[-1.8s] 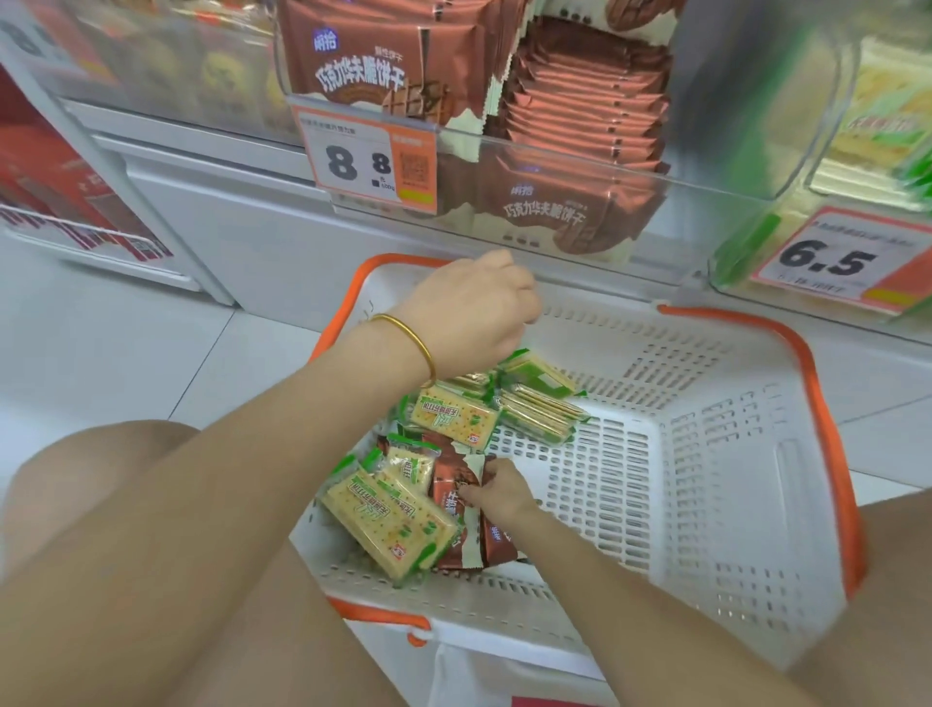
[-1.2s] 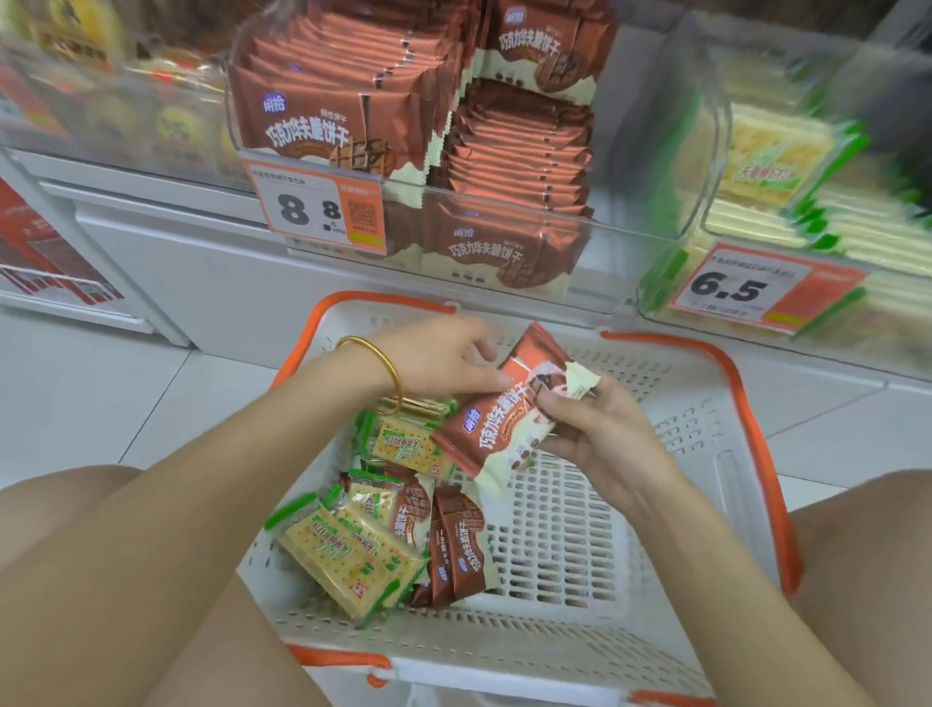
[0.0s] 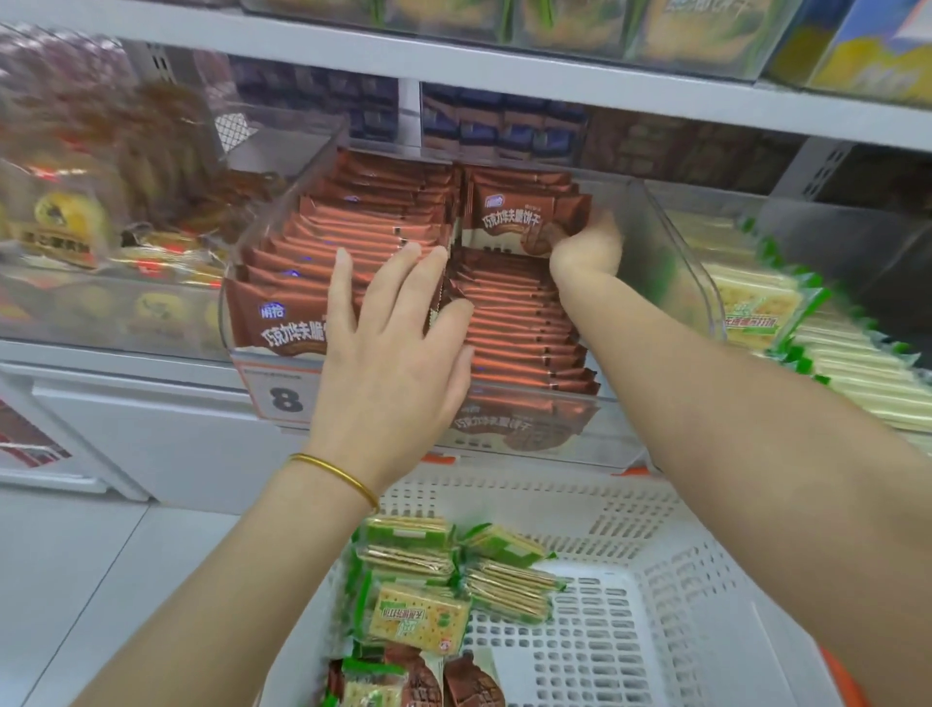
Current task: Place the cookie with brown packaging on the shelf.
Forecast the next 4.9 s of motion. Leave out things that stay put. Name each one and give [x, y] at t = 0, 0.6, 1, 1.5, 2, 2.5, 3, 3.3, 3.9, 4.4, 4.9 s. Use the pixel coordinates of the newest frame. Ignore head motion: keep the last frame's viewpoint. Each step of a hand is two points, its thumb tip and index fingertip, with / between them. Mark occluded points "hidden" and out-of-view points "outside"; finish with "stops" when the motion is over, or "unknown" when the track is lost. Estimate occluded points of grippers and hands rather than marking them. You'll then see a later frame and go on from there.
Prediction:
brown wafer cookie packet: [473, 682] [473, 682] [473, 682] outside [543, 594] [523, 470] [526, 211] [511, 222] [510, 220] [521, 243] [521, 243]
left hand: [458, 344]/[447, 318] [468, 349]/[468, 328] [516, 535]/[514, 523] [504, 552]/[505, 550] [557, 601]/[512, 584] [535, 484]/[558, 429] [442, 382]/[431, 326] [445, 367]/[436, 316] [446, 367]/[437, 320] [476, 467]/[476, 448] [472, 525]/[471, 507]
right hand: [549, 222]/[573, 216] [543, 219]/[599, 213] [512, 618]/[507, 613] outside [555, 645]/[548, 610] [598, 504]/[595, 455] [551, 208]/[571, 194] [536, 227]/[571, 213] [554, 240]/[585, 214] [539, 459]/[541, 444] outside

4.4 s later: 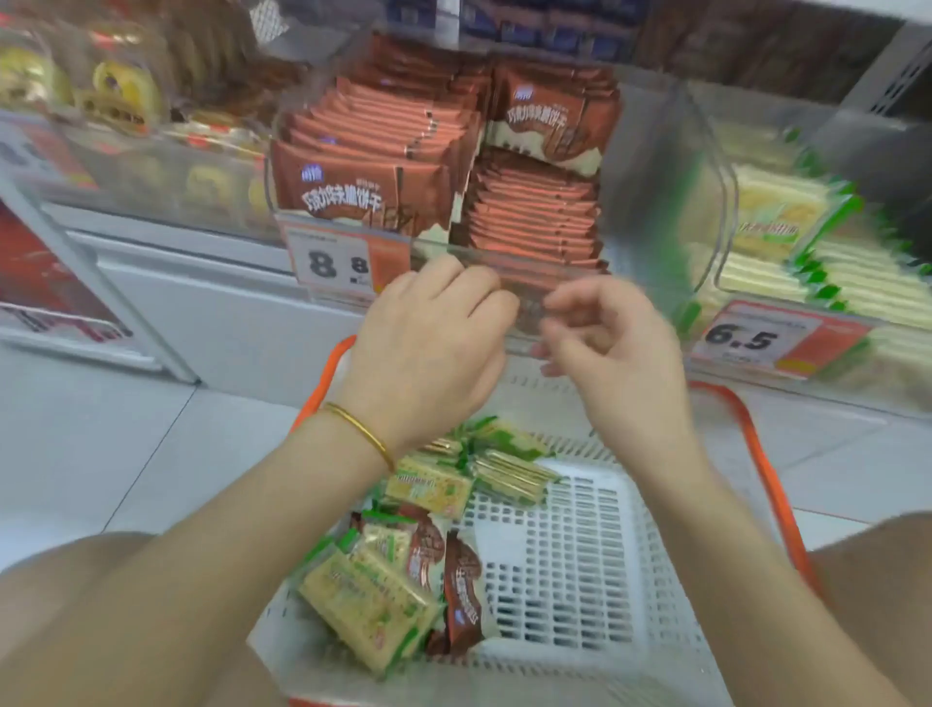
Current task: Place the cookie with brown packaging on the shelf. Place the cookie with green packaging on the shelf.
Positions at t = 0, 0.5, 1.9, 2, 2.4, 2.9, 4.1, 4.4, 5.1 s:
brown wafer cookie packet: [467, 590] [461, 591] [601, 154] [600, 121] [545, 119] [546, 121] [551, 130] stops
green-edged cracker packet: hidden hidden hidden hidden hidden hidden [388, 580] [396, 583] [485, 531]
left hand: [487, 323]/[488, 313] [480, 394]/[481, 385] [476, 198]/[452, 105] [465, 221]/[460, 162] [458, 239]/[459, 208] [466, 243]/[470, 216] [440, 447]/[446, 438] [439, 467]/[436, 443] [466, 429]/[450, 397]
right hand: [544, 326]/[547, 305] [446, 601]/[474, 593] [616, 185]/[630, 162] [608, 141]/[636, 121] [557, 135]/[588, 128] [551, 141]/[585, 131] [379, 608]/[412, 608] [420, 590]/[422, 604] [500, 542]/[505, 535]

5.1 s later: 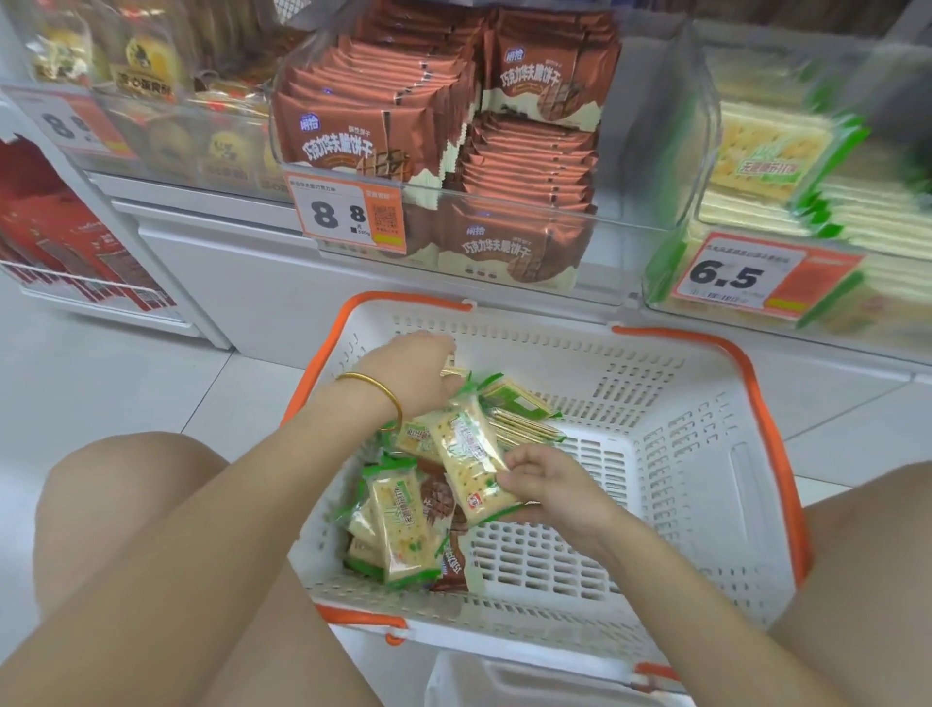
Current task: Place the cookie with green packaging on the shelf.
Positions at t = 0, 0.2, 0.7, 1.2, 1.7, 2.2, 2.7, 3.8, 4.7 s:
green-edged cracker packet: [473, 459] [536, 414] [831, 386] [852, 121] [815, 141] [828, 142] [828, 142] [828, 142] hidden
green-edged cracker packet: hidden hidden [695, 575] [695, 575] [695, 575] [695, 575] [554, 563] outside [806, 159]
left hand: [461, 372]/[450, 345] [523, 361]/[495, 366] [796, 373]/[797, 353] [753, 174]/[751, 109] [732, 195]/[737, 147] [569, 406]/[560, 410] [542, 433]/[539, 427] [834, 156]/[853, 55] [743, 242]/[740, 189]
right hand: [494, 477]/[498, 471] [547, 451]/[550, 445] [843, 324]/[849, 270] [856, 140]/[897, 126] [808, 162]/[867, 151] [607, 427]/[616, 428] [534, 559]/[546, 551] outside [856, 170]/[931, 119]

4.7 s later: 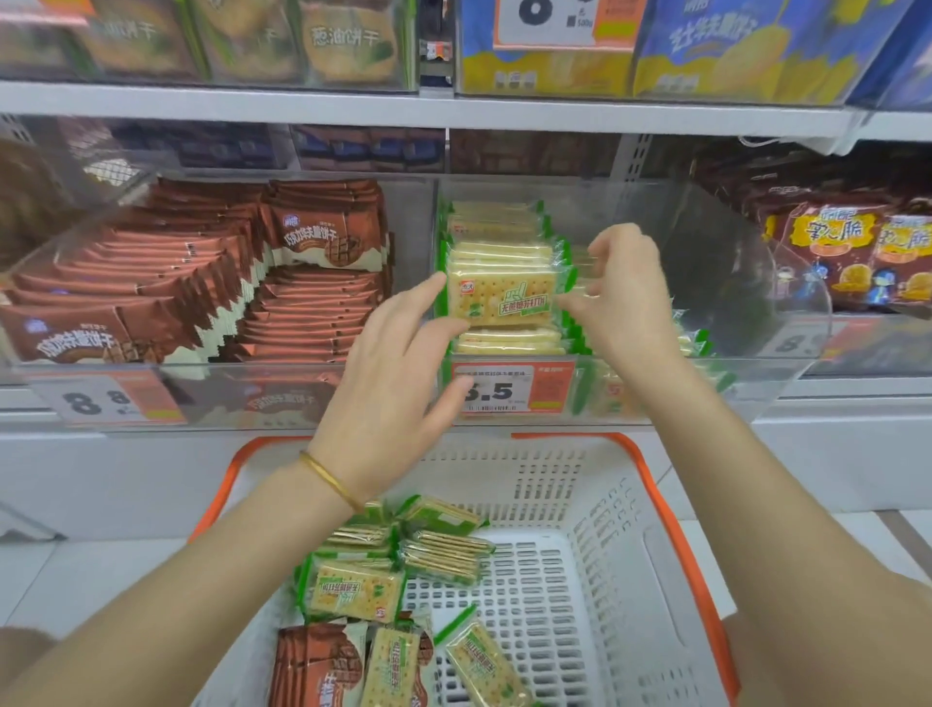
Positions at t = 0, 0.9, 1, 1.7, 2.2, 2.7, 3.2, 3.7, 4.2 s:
green-edged cracker packet: [482, 663] [471, 694] [468, 693] [484, 534] [519, 421] [518, 300] [506, 306] stops
left hand: [468, 373]/[462, 326] [420, 569]/[433, 553] [425, 570]/[437, 554] [465, 533]/[445, 471] [504, 409]/[530, 381] [473, 333]/[471, 275] [469, 340]/[455, 316] [375, 526]/[383, 526] [376, 524]/[374, 514]
right hand: [560, 290]/[593, 250] [481, 704]/[488, 683] outside/[483, 681] [496, 543]/[485, 521] [567, 404]/[570, 334] [545, 299]/[562, 265] [530, 310]/[579, 268] [454, 537]/[456, 534] [476, 583]/[458, 543]

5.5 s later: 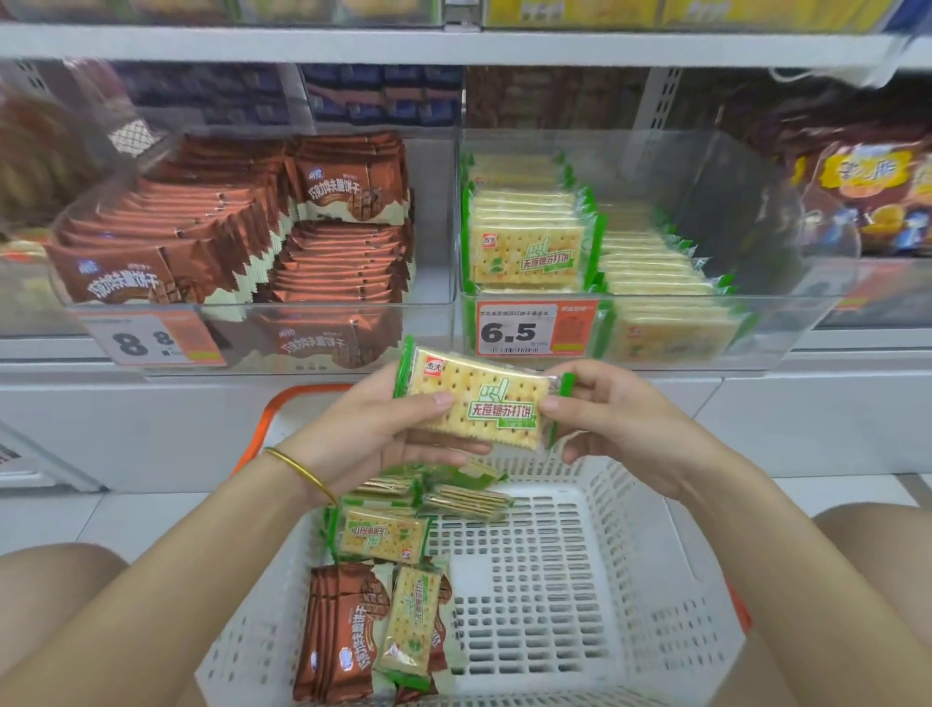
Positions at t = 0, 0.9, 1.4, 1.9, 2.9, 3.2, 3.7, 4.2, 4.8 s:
green-edged cracker packet: [481, 399] [529, 259] [532, 265] [532, 265] [532, 265] [532, 265] hidden hidden hidden
green-edged cracker packet: [380, 534] [380, 534] [380, 534] [380, 537] [462, 477] [516, 410] [553, 256] [533, 269] [531, 272]
green-edged cracker packet: [467, 504] [467, 504] [467, 504] [467, 504] [467, 504] [467, 504] [467, 504] [467, 504] [448, 497]
left hand: [465, 394]/[477, 371] [475, 327]/[477, 274] [402, 437]/[410, 435] [372, 441]/[371, 430] [483, 450]/[466, 414] [501, 417]/[499, 384] [480, 288]/[493, 231] [456, 322]/[475, 284] [372, 481]/[368, 477]
right hand: [534, 410]/[531, 394] [562, 257]/[606, 224] [478, 413]/[478, 407] [402, 531]/[415, 522] [492, 444]/[485, 420] [555, 396]/[555, 363] [585, 250]/[596, 221] [570, 264]/[613, 234] [464, 505]/[467, 481]

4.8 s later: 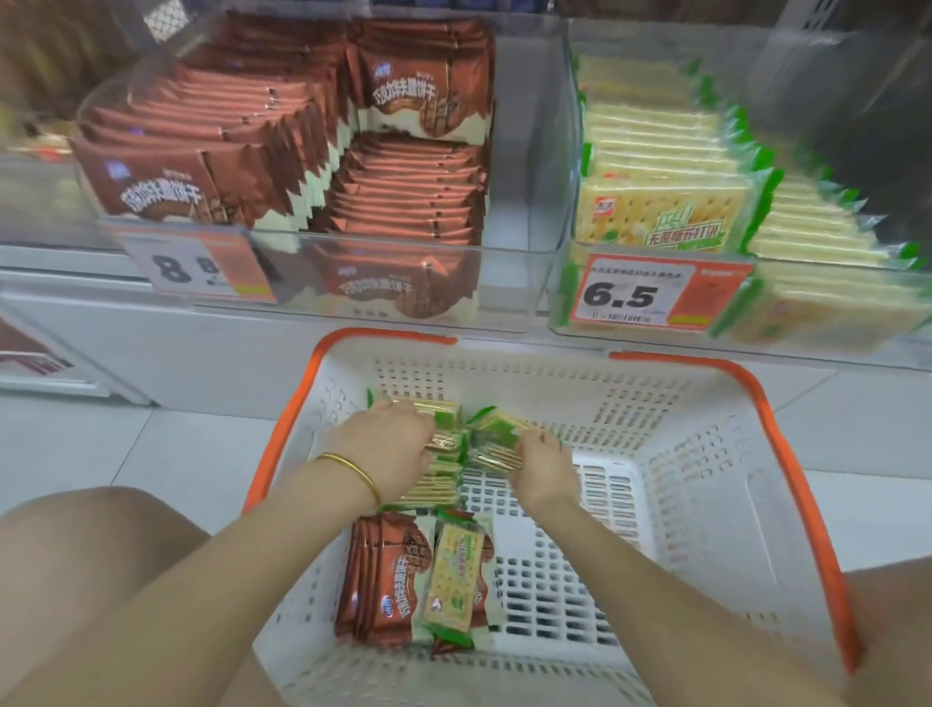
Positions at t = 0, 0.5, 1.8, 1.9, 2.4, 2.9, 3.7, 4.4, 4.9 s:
green-edged cracker packet: [497, 458] [509, 462] [561, 416] [594, 386] [720, 196] [674, 217] stops
green-edged cracker packet: hidden hidden [550, 540] [550, 540] [550, 540] [550, 540] [528, 517] [556, 480] [628, 444]
left hand: [427, 442]/[421, 436] [458, 444]/[455, 432] [570, 425]/[568, 393] [589, 380]/[588, 351] [622, 209]/[611, 125] [584, 270]/[609, 191] [471, 451]/[487, 440] [513, 440]/[494, 404] [609, 447]/[574, 410]
right hand: [515, 469]/[518, 444] [523, 478]/[538, 452] [592, 453]/[583, 445] [629, 431]/[624, 411] [787, 187]/[826, 138] [729, 219]/[770, 176] [528, 539]/[553, 505] [585, 487]/[535, 484] [608, 450]/[585, 407]

